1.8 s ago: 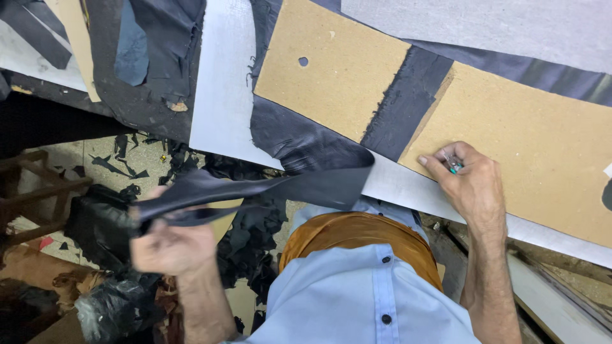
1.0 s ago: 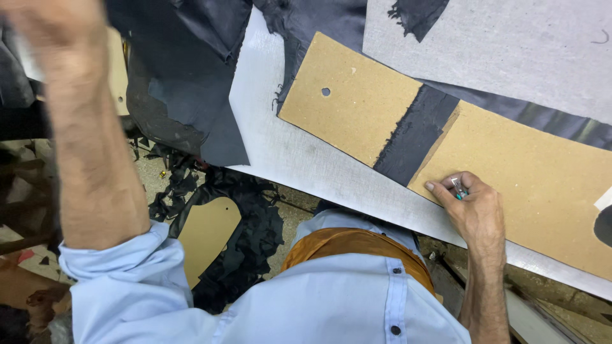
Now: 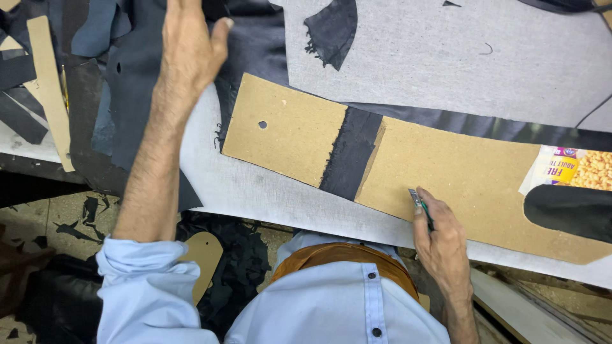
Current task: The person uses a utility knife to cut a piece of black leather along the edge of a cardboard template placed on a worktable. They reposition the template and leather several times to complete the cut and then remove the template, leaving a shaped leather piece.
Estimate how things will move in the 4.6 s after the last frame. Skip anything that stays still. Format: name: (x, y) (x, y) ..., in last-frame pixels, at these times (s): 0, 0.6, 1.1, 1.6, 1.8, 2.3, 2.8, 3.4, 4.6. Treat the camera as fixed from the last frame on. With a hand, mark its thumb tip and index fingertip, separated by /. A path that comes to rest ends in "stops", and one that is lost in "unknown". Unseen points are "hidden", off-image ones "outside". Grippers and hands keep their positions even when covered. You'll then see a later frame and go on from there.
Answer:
teal utility knife: (421, 205) (367, 133) (271, 76) (267, 94) (273, 100) (294, 15) (309, 5) (376, 128) (445, 147)
left hand: (230, 28)/outside (310, 154)/(276, 116) (332, 166)/(294, 131) (341, 172)/(311, 144) (338, 172)/(307, 148) (335, 178)/(293, 140) (329, 171)/(287, 122) (318, 178)/(269, 115) (402, 218)/(398, 173)
right hand: (420, 210)/(422, 193) (361, 138)/(363, 127) (255, 136)/(239, 128) (257, 154)/(247, 150) (258, 158)/(252, 153) (282, 81)/(262, 81) (284, 66)/(268, 59) (320, 113)/(311, 98) (388, 139)/(387, 123)

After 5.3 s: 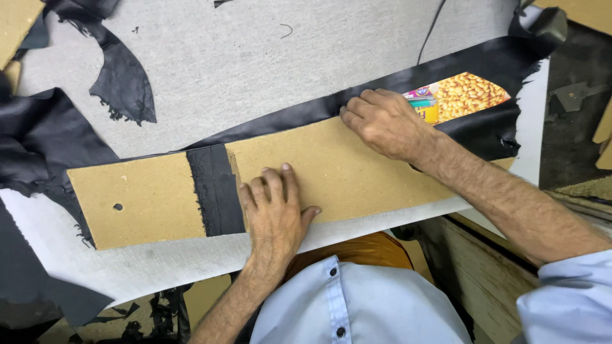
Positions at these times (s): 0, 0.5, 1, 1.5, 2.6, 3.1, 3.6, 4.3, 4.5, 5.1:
teal utility knife: (419, 101) (421, 98) (503, 67) (545, 55) (534, 113) (567, 143) (577, 161) (506, 218) (502, 231) (502, 215)
left hand: (320, 210)/(295, 166) (378, 198)/(373, 152) (375, 202)/(375, 153) (370, 202)/(369, 154) (409, 135)/(444, 100) (407, 137)/(440, 101) (406, 130)/(439, 96) (392, 121)/(420, 95) (385, 151)/(403, 118) (400, 192)/(385, 132)
right hand: (357, 122)/(349, 112) (365, 123)/(360, 114) (425, 104)/(418, 88) (462, 88)/(455, 73) (463, 102)/(465, 76) (499, 112)/(497, 96) (509, 125)/(512, 112) (506, 223)/(510, 215) (494, 221)/(502, 213) (493, 210)/(501, 201)

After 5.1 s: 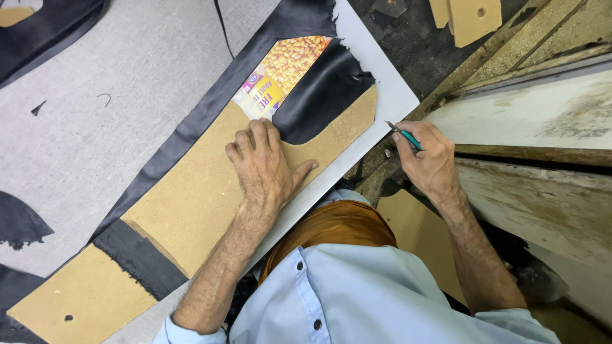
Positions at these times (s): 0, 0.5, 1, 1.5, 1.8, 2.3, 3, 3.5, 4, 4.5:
teal utility knife: (406, 137) (406, 118) (408, 108) (352, 48) (336, 54) (340, 66) (393, 18) (304, 133) (300, 140) (291, 128)
left hand: (315, 166)/(265, 124) (352, 158)/(344, 119) (351, 159)/(339, 123) (276, 133)/(268, 89) (279, 134)/(272, 90) (275, 142)/(270, 98) (276, 139)/(271, 96) (280, 146)/(274, 87) (289, 145)/(278, 87) (292, 145)/(281, 87)
right hand: (397, 137)/(399, 125) (398, 120)/(401, 108) (396, 109)/(398, 98) (310, 99)/(299, 93) (304, 113)/(291, 109) (305, 118)/(295, 112) (391, 28)/(388, 16) (298, 142)/(303, 121) (290, 144)/(297, 128) (291, 142)/(295, 124)

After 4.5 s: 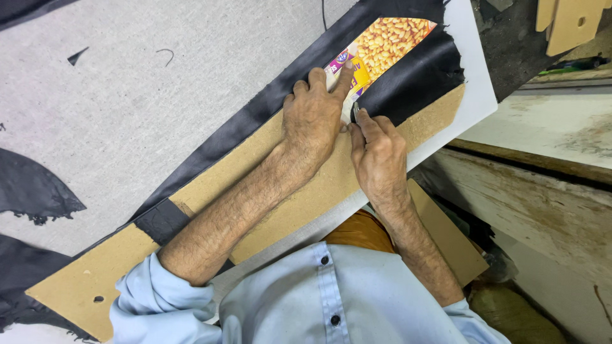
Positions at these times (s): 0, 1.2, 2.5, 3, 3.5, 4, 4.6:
teal utility knife: (357, 113) (366, 131) (505, 72) outside (475, 147) (435, 174) (450, 190)
long cardboard template with black tape band: (229, 180) (229, 180) (229, 180) (229, 180) (229, 180) (269, 183) (351, 156)
left hand: (343, 129)/(348, 65) (337, 112)/(354, 57) (332, 135)/(343, 72) (329, 134)/(339, 70) (309, 196)/(284, 153) (275, 235)/(242, 200) (271, 241)/(277, 221)
right hand: (354, 128)/(362, 109) (382, 147)/(372, 130) (447, 117)/(425, 106) (553, 72)/(544, 59) (451, 135)/(469, 109) (425, 133)/(441, 146) (472, 146)/(476, 151)

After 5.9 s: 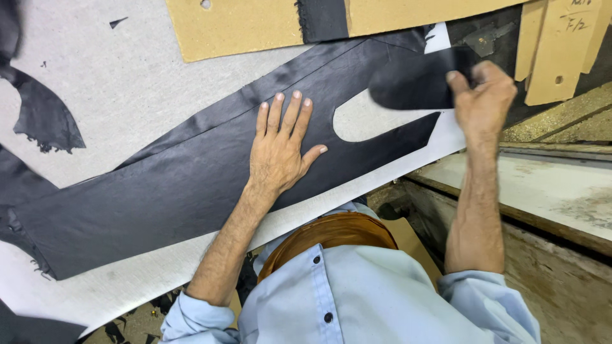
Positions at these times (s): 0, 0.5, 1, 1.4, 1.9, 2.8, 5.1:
teal utility knife: hidden (555, 78) (451, 138) hidden hidden (365, 128) hidden
small rounded black leather offcut: (421, 79) (511, 29) (500, 29) stops
glossy black notched leather panel: (215, 182) (215, 182) (236, 175) (245, 158) (227, 178) (162, 189) (162, 189)
left hand: (325, 151)/(307, 105) (332, 158)/(312, 107) (223, 218)/(177, 193) (94, 254)/(60, 254) (85, 248)/(73, 258) (278, 186)/(242, 141) (179, 251)/(180, 234)
right hand: (442, 78)/(454, 87) (527, 66)/(546, 67) (425, 133)/(444, 122) (443, 125)/(457, 116) (441, 121)/(456, 116) (345, 120)/(359, 102) unknown

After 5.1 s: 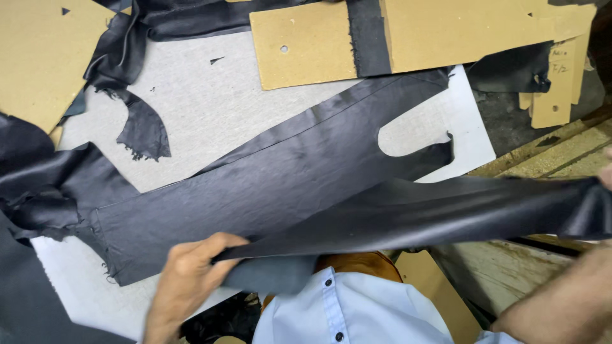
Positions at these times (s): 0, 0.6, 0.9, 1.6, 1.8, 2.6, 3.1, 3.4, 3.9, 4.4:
teal utility knife: hidden (423, 198) (383, 177) (365, 176) (361, 179) (406, 218) (370, 169) (349, 139) (307, 146) (275, 136)
glossy black notched leather panel: (273, 191) (273, 191) (273, 191) (273, 191) (273, 191) (243, 230) (241, 215) (261, 210) (75, 267) (72, 267)
notched leather panel with blue-grey suede back: (402, 218) (298, 191) (315, 175) (296, 174) (295, 174) (246, 217) (240, 212) (272, 204) (282, 197) (275, 201)
long narrow black leather strip: (311, 117) (311, 117) (311, 117) (311, 117) (311, 117) (311, 117) (311, 117) (270, 142) (261, 145) (236, 143)
left hand: (248, 252)/(247, 237) (182, 218)/(166, 200) (153, 225)/(102, 227) (139, 245)/(112, 251) (135, 242)/(112, 246) (68, 284)/(54, 292) (71, 293)/(41, 294) (103, 274)/(79, 286) (116, 282)/(107, 275) (123, 290)/(113, 274)

